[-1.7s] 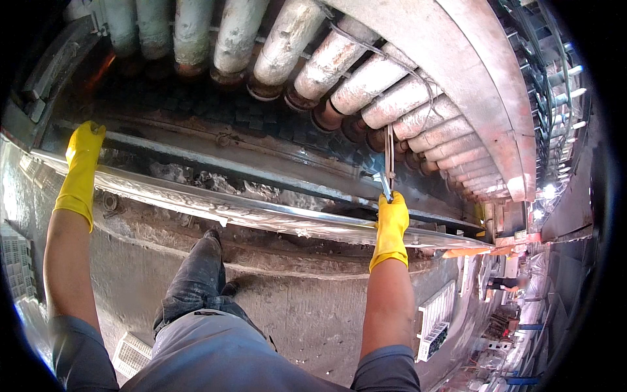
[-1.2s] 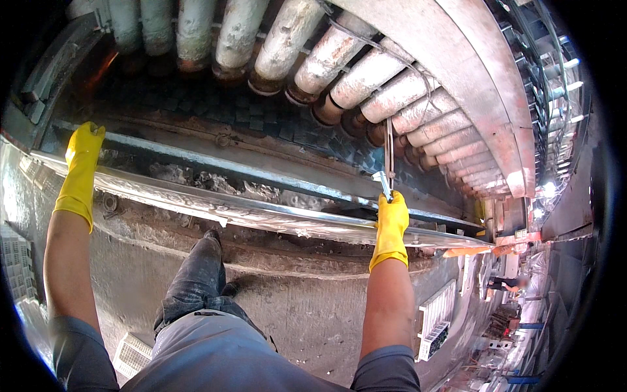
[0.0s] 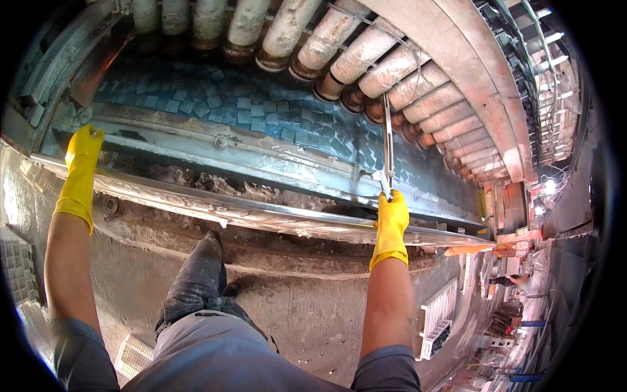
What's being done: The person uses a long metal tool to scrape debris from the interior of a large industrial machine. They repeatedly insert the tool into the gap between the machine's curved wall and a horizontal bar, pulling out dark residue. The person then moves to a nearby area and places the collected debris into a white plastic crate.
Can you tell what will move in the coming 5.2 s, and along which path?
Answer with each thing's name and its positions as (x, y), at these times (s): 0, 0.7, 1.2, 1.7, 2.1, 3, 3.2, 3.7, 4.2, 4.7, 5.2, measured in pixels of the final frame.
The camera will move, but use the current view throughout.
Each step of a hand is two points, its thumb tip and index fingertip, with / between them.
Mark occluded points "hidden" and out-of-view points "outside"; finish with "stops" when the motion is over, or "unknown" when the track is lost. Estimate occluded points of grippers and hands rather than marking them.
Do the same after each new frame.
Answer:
long metal vernier caliper: (388, 151) (387, 144) (388, 137) (388, 132) (388, 128) (386, 125) (387, 128) (387, 132) (388, 135) (389, 141) (388, 145)
left hand: (100, 131)/(91, 129) (101, 122)/(93, 120) (109, 105)/(101, 105) (114, 97)/(105, 97) (118, 86)/(110, 86) (129, 72)/(119, 73) (124, 78)/(115, 78) (116, 92)/(107, 92) (113, 99)/(105, 100) (108, 112)/(99, 112) (103, 123)/(93, 123)
right hand: (381, 194)/(390, 193) (381, 185)/(389, 184) (383, 170)/(392, 169) (385, 162)/(392, 163) (384, 151)/(391, 153) (383, 142)/(390, 144) (384, 148)/(391, 148) (384, 159)/(392, 159) (384, 165)/(392, 166) (383, 178)/(392, 177) (382, 188)/(391, 187)

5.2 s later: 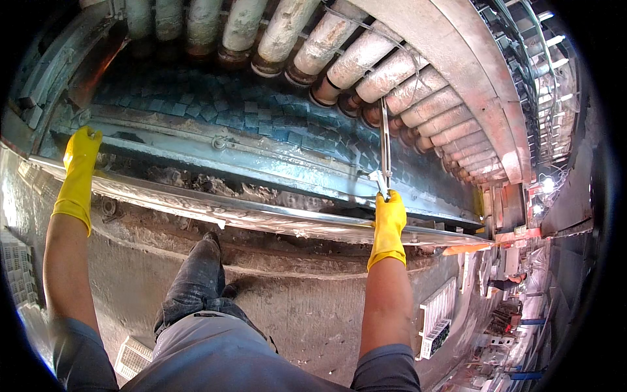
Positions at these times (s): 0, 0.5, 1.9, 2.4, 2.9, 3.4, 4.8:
long metal vernier caliper: (385, 151) (384, 157) (385, 142) (385, 135) (385, 133) (385, 130) (386, 139)
left hand: (98, 131)/(88, 131) (93, 142)/(85, 142) (105, 114)/(96, 114) (112, 98)/(104, 98) (118, 87)/(110, 88) (122, 80)/(114, 81) (111, 102)/(103, 103)
right hand: (378, 195)/(388, 193) (377, 205)/(386, 202) (381, 179)/(389, 177) (381, 162)/(390, 163) (380, 156)/(388, 156) (380, 149)/(388, 149) (382, 167)/(390, 166)

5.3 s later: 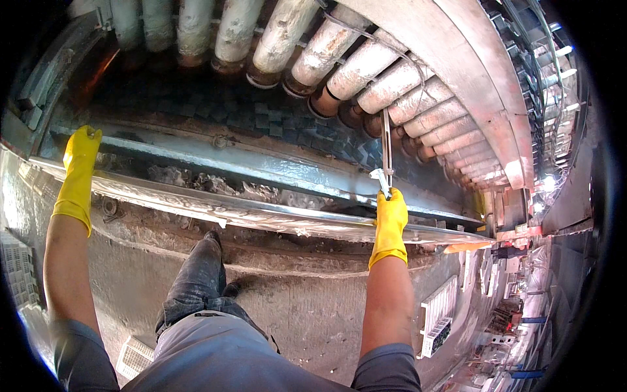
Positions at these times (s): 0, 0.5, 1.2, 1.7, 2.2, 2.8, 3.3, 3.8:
long metal vernier caliper: (386, 155) (386, 162) (386, 167) (385, 163) (386, 153) (386, 149) (385, 143) (385, 136)
left hand: (98, 132)/(90, 132) (93, 146)/(85, 144) unknown
right hand: (379, 193)/(389, 191) (378, 207)/(388, 203) (377, 214)/(387, 211) (378, 208)/(387, 205) (380, 191)/(389, 189) (381, 181)/(390, 180) (381, 166)/(389, 167) (380, 155)/(388, 155)

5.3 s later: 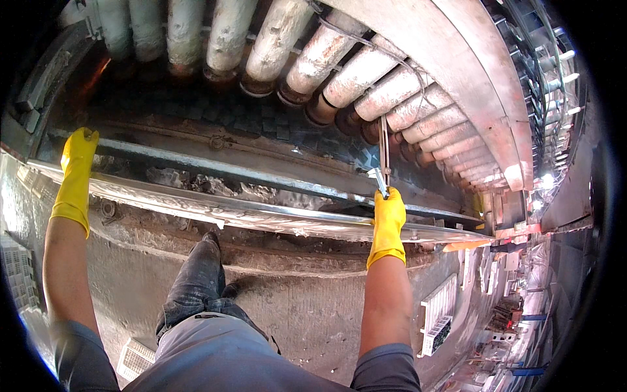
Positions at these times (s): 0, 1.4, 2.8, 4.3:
long metal vernier caliper: (383, 158) (383, 177) (383, 160) (383, 142)
left hand: (94, 133)/(87, 133) (87, 171)/(79, 168) (93, 140)/(85, 139) (107, 98)/(100, 100)
right hand: (377, 192)/(388, 189) (374, 227)/(384, 223) (377, 199)/(387, 196) (378, 164)/(387, 162)

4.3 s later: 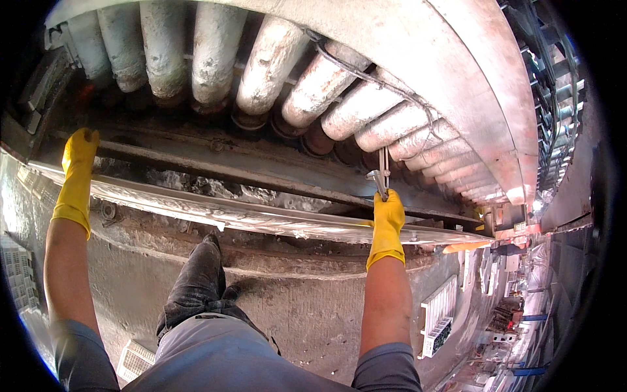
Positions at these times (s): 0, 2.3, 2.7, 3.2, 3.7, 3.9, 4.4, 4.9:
long metal vernier caliper: (383, 171) (385, 204) (384, 209) (384, 213) (383, 206) (384, 199) (384, 196) (384, 187)
left hand: (95, 133)/(88, 133) (90, 194)/(84, 190) (78, 199)/(72, 197) (79, 216)/(74, 213) (81, 202)/(74, 199) (79, 191)/(72, 189) (80, 184)/(73, 183) (80, 165)/(74, 165)
right hand: (377, 194)/(387, 191) (375, 240)/(385, 236) (377, 248)/(387, 243) (377, 257)/(386, 252) (377, 247)/(387, 243) (379, 236)/(388, 233) (379, 231)/(387, 229) (379, 216)/(387, 214)

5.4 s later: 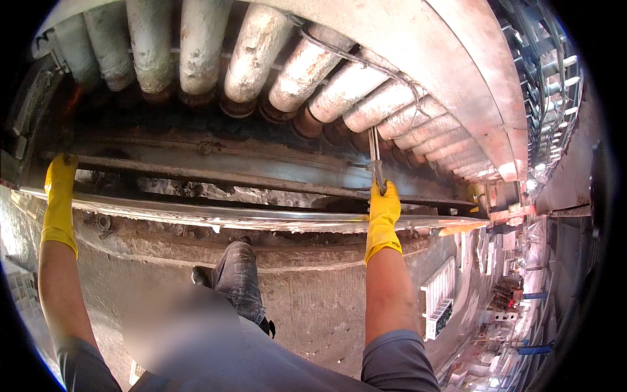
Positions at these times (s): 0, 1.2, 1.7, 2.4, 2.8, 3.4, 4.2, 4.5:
long metal vernier caliper: (375, 160) (376, 154) (376, 163) (377, 171) (376, 179) (377, 185) (377, 190) (377, 181)
left hand: (73, 155)/(65, 158) (77, 142)/(70, 142) (72, 163)/(64, 165) (71, 183)/(66, 184) (70, 197)/(64, 196) (69, 214)/(63, 213) (68, 221)/(62, 218) (68, 204)/(62, 202)
right hand: (374, 183)/(381, 182) (374, 173)/(381, 172) (375, 189)/(383, 188) (375, 207)/(383, 203) (374, 217)/(381, 213) (374, 229)/(381, 225) (373, 236)/(382, 230) (374, 222)/(382, 218)

